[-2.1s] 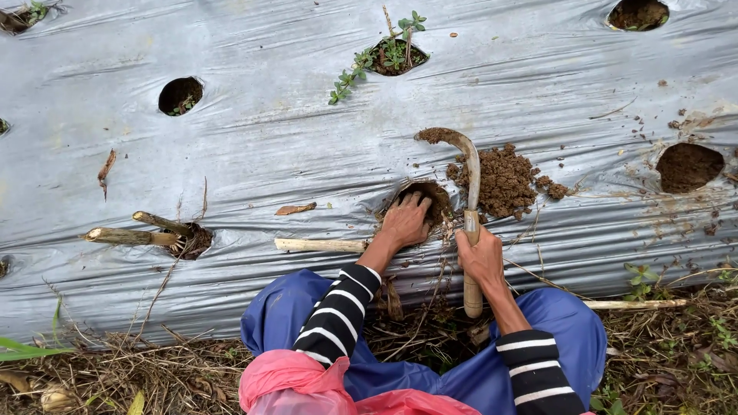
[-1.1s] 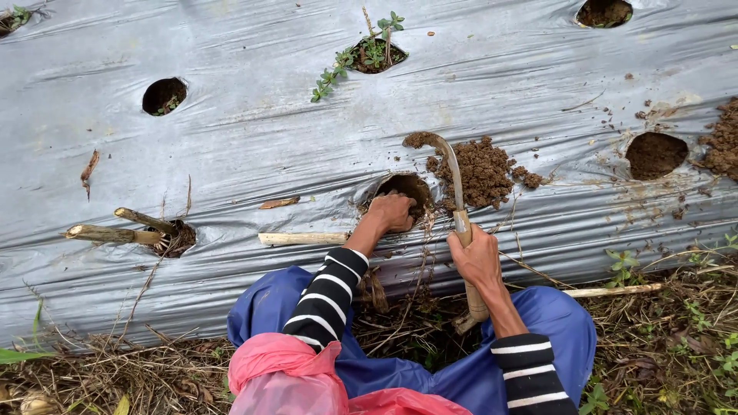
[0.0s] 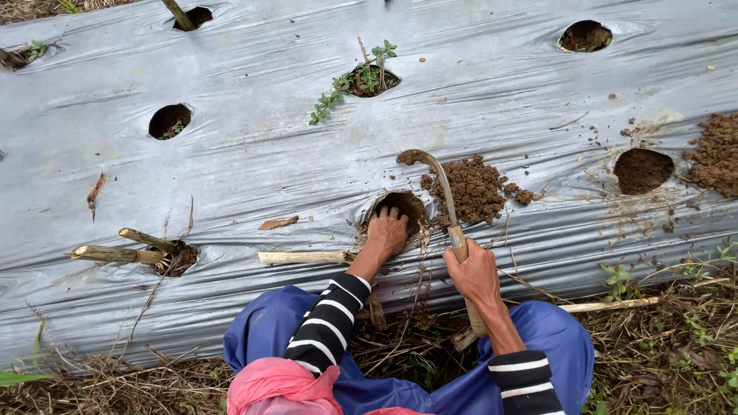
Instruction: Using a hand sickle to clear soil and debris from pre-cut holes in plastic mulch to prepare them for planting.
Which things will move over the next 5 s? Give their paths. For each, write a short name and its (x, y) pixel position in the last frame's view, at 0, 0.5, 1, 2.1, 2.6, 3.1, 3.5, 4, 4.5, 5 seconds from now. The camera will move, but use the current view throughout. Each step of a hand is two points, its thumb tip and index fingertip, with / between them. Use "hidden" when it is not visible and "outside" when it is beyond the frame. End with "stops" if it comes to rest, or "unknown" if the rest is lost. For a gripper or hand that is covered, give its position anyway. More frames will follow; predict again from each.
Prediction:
hand sickle with wooden handle: (454, 229) (453, 227) (474, 225) (509, 225) (498, 221) (460, 234) (444, 259) (377, 354) outside outside
left hand: (404, 229)/(404, 220) (404, 233)/(411, 224) (415, 205)/(418, 207) (466, 202)/(474, 174) (455, 206)/(462, 180) (393, 252)/(383, 242) (332, 291)/(350, 272) outside unknown
right hand: (448, 255)/(458, 263) (446, 254)/(455, 262) (465, 247)/(472, 260) (491, 248)/(495, 257) (485, 246)/(489, 257) (455, 258)/(465, 269) (430, 289)/(437, 310) (356, 406)/outside outside outside

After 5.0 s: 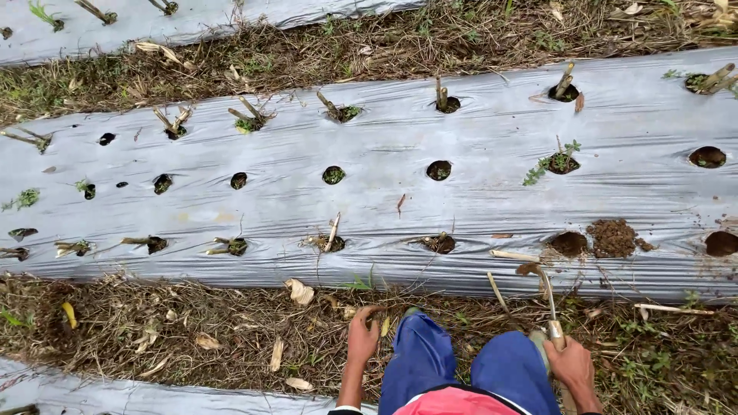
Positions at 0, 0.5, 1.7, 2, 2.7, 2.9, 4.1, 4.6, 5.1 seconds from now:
hand sickle with wooden handle: (553, 325) (543, 313) (465, 283) (461, 278) (457, 277) (457, 275) (453, 277) (454, 272) (448, 271)
left hand: (377, 320)/(384, 309) (396, 327)/(402, 316) (415, 288)/(421, 282) (431, 280)/(435, 275) (436, 236)/(434, 237) (434, 231)/(431, 232) (425, 246)/(423, 248) (426, 252)/(423, 252) (433, 253)/(425, 244)
right hand: (544, 341)/(552, 354) (536, 329)/(541, 340) (455, 294)/(457, 296) (453, 287)/(454, 291) (453, 281)/(449, 288) (454, 278)/(447, 284) (450, 281)/(451, 288) (451, 275)/(450, 281) (446, 274)/(448, 281)

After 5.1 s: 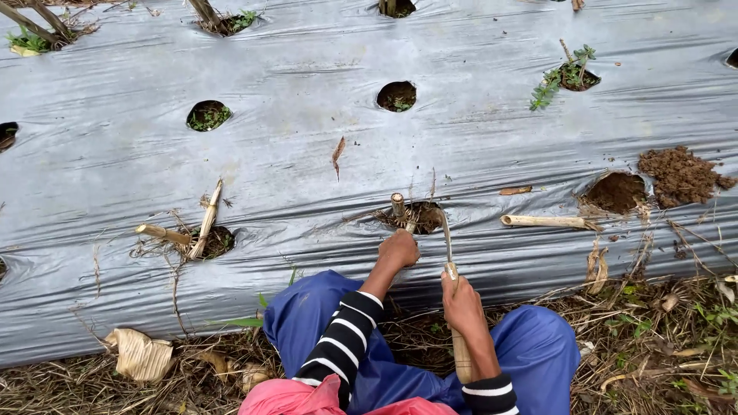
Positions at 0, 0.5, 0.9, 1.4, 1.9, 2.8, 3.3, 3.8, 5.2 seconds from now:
hand sickle with wooden handle: (451, 270) (476, 270) (472, 273) (454, 281) (472, 283) (483, 267) (531, 241) (512, 251) (467, 264)
short corn stalk stub with roots: (409, 228) (406, 228) (406, 233) (409, 239) (403, 240) (418, 240) (484, 204) (480, 213) (480, 213)
left hand: (415, 245)/(399, 233) (409, 239)/(410, 246) (409, 248)/(409, 257) (402, 257)/(405, 254) (387, 252)/(392, 249) (405, 260)/(408, 242) (475, 228)/(476, 200) (429, 216)/(429, 201) (377, 207)/(375, 200)
right hand: (449, 273)/(451, 290) (467, 275)/(462, 298) (461, 278)/(456, 299) (445, 280)/(444, 301) (460, 288)/(460, 311) (474, 273)/(474, 295) (521, 243)/(510, 264) (506, 258)/(495, 276) (459, 270)/(457, 293)

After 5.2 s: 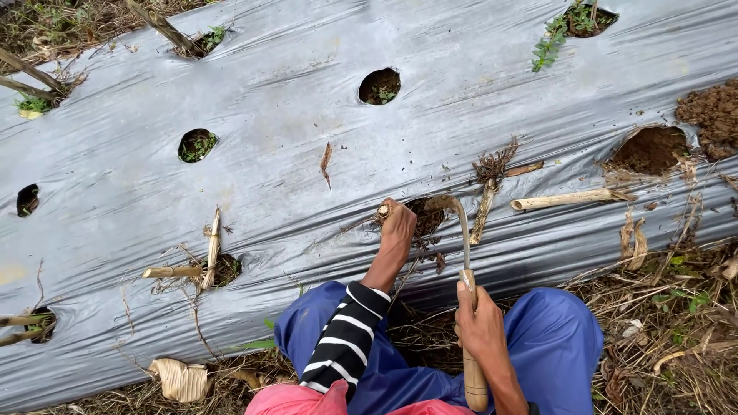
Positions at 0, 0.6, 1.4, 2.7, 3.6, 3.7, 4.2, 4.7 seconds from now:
hand sickle with wooden handle: (468, 277) (461, 283) (463, 280) (464, 285) (440, 298) (455, 305) (472, 288) (446, 295)
thick corn stalk stub: (385, 212) (385, 214) (378, 207) (382, 229) (369, 227) (369, 228) (365, 232) (365, 234)
left hand: (375, 216)/(372, 209) (393, 221)/(389, 214) (393, 211)/(377, 212) (386, 222)/(375, 239) (364, 205)/(359, 220) (362, 207)/(358, 221) (376, 231)/(352, 228) (374, 234)/(351, 235)
right hand: (459, 285)/(462, 310) (454, 289)/(458, 312) (458, 288)/(459, 306) (454, 295)/(452, 311) (431, 303)/(437, 324) (447, 313)/(446, 333) (464, 294)/(457, 311) (441, 298)/(437, 317)

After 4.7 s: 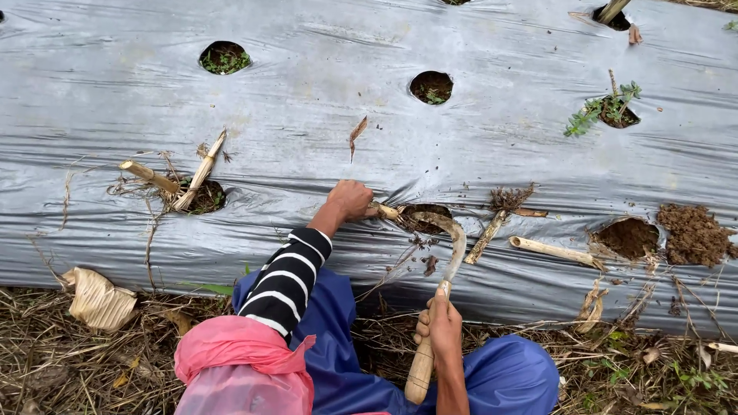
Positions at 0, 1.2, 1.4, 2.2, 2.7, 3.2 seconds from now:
hand sickle with wooden handle: (444, 288) (441, 268) (446, 274) (440, 272) (479, 289) (488, 289)
left hand: (380, 214)/(356, 206) (383, 230)/(362, 226) (378, 229)/(361, 226) (378, 225)/(359, 218) (370, 205)/(357, 215) (378, 222)/(357, 211)
right hand: (439, 290)/(428, 306) (438, 272)/(423, 290) (440, 275)/(428, 295) (435, 275)/(424, 305) (468, 292)/(459, 315) (473, 294)/(470, 303)

